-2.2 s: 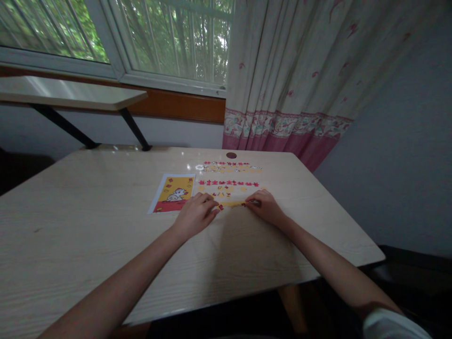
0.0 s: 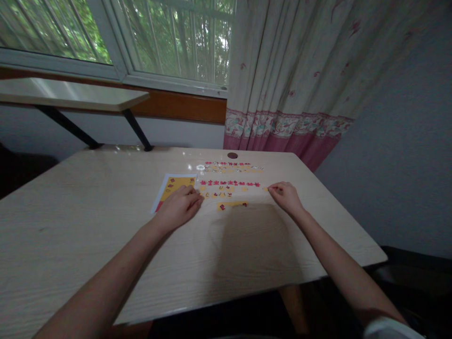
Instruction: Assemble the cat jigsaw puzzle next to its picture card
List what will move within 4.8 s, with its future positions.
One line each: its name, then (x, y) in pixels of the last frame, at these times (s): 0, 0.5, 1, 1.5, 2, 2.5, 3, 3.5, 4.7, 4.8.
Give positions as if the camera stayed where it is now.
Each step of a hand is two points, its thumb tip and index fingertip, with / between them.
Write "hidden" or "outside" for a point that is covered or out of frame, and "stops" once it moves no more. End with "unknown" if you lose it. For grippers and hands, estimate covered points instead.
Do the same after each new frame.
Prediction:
yellow puzzle piece with dark red markings: (230, 195) (230, 195) (230, 195) (230, 195) (230, 195) (230, 195) (230, 194) (232, 195) (242, 202) (249, 197)
left hand: (201, 201)/(201, 203) (212, 216)/(221, 213) (212, 217)/(220, 213) (209, 207)/(211, 205) (195, 195)/(194, 197) (220, 196)/(223, 196) (231, 196)/(231, 195) (229, 199)/(231, 196) (238, 205)/(238, 200) (227, 205)/(230, 199)
right hand: (271, 189)/(269, 190) (270, 190)/(267, 191) (265, 193)/(263, 192) (257, 200)/(254, 200) (257, 201)/(254, 201) (255, 202)/(253, 202) (256, 201)/(253, 202) (255, 201)/(253, 202) (248, 205)/(247, 202) (254, 200)/(252, 197)

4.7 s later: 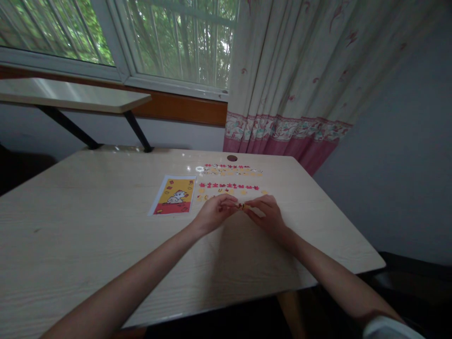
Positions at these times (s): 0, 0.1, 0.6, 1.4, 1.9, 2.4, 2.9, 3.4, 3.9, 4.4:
yellow puzzle piece with dark red markings: (241, 205) (248, 200) (253, 199) (247, 210) stops
left hand: (236, 209)/(237, 203) (226, 209)/(229, 202) (211, 206)/(214, 204) (211, 207)/(214, 206) (213, 209)/(217, 207) (217, 211)/(219, 207) (218, 212)/(219, 209) (197, 193)/(196, 195) (210, 198)/(210, 195) (222, 197)/(219, 199)
right hand: (247, 209)/(246, 205) (252, 204)/(251, 200) (257, 202)/(256, 198) (249, 214)/(248, 210) (248, 214)/(246, 212) (247, 211)/(246, 207) (246, 211)/(245, 207) (260, 198)/(257, 197) (257, 200)/(255, 201) (256, 201)/(254, 202)

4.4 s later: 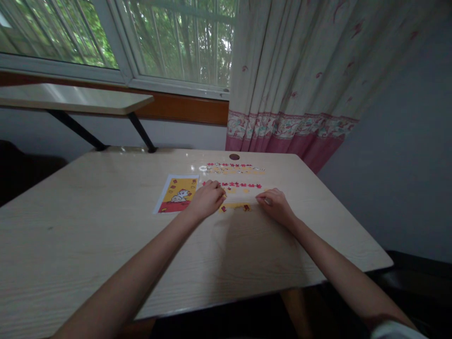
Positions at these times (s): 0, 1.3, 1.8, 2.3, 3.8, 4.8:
yellow puzzle piece with a thin dark mark: (224, 195) (246, 205) (254, 199) (249, 212) stops
left hand: (225, 196)/(223, 197) (250, 205)/(244, 203) (214, 205)/(216, 204) (212, 210)/(217, 208) (214, 212)/(220, 210) (216, 212)/(221, 208)
right hand: (259, 199)/(258, 200) (249, 207)/(248, 203) (258, 201)/(256, 197) (251, 215)/(252, 211) (254, 208)/(250, 206) (250, 213)/(247, 205)

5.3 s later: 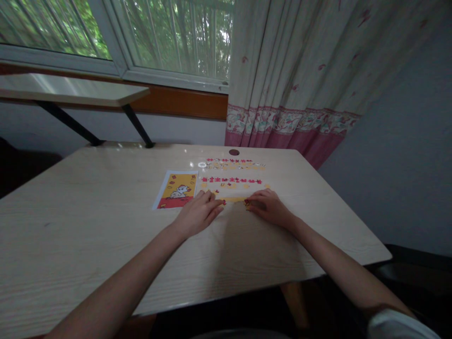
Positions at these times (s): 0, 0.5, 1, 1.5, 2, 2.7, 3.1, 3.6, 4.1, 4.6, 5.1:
left hand: (222, 209)/(224, 203) (206, 196)/(206, 193) (199, 192)/(199, 192) (201, 194)/(202, 193) (201, 194)/(202, 194) (217, 208)/(221, 204) stops
right hand: (249, 209)/(247, 202) (257, 200)/(254, 195) (264, 193)/(261, 191) (270, 186)/(268, 184) (270, 186)/(268, 187) (259, 189)/(259, 189) (259, 189)/(258, 189) (260, 189)/(259, 189) (250, 206)/(249, 201) (244, 195)/(242, 193) (225, 186)/(225, 185)

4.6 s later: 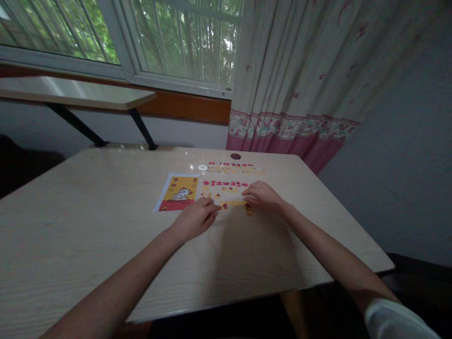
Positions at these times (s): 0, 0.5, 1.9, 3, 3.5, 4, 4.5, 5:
yellow puzzle piece with a small red mark: (210, 195) (210, 195) (208, 196) (231, 213) (228, 206) (252, 206) (251, 217) (250, 216)
left hand: (214, 213)/(221, 210) (215, 214)/(221, 211) (200, 196)/(199, 200) (228, 218)/(229, 221) (224, 206)/(225, 208) (211, 204)/(216, 204) (212, 207)/(216, 209) (213, 208)/(217, 209)
right hand: (245, 199)/(242, 197) (225, 190)/(226, 188) (210, 199)/(210, 195) (231, 218)/(228, 213) (233, 210)/(234, 206) (253, 209)/(253, 205) (254, 220)/(252, 215) (253, 218)/(252, 217)

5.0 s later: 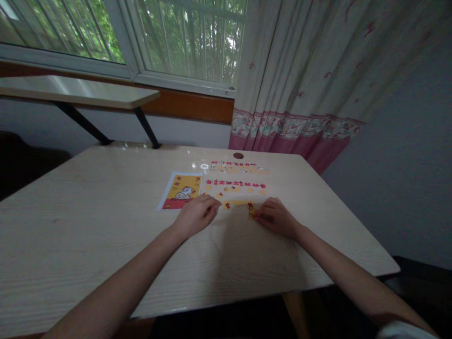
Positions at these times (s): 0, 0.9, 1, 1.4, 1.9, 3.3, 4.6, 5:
left hand: (215, 207)/(220, 208) (217, 207)/(220, 209) (216, 207)/(220, 209) (240, 229)/(248, 219) (243, 231)/(250, 219) (223, 218)/(231, 211) (211, 203)/(217, 196) (214, 199)/(214, 196)
right hand: (256, 218)/(255, 217) (255, 218)/(256, 218) (255, 218)/(256, 218) (257, 217)/(255, 214) (257, 218)/(255, 217) (257, 210)/(254, 205) stops

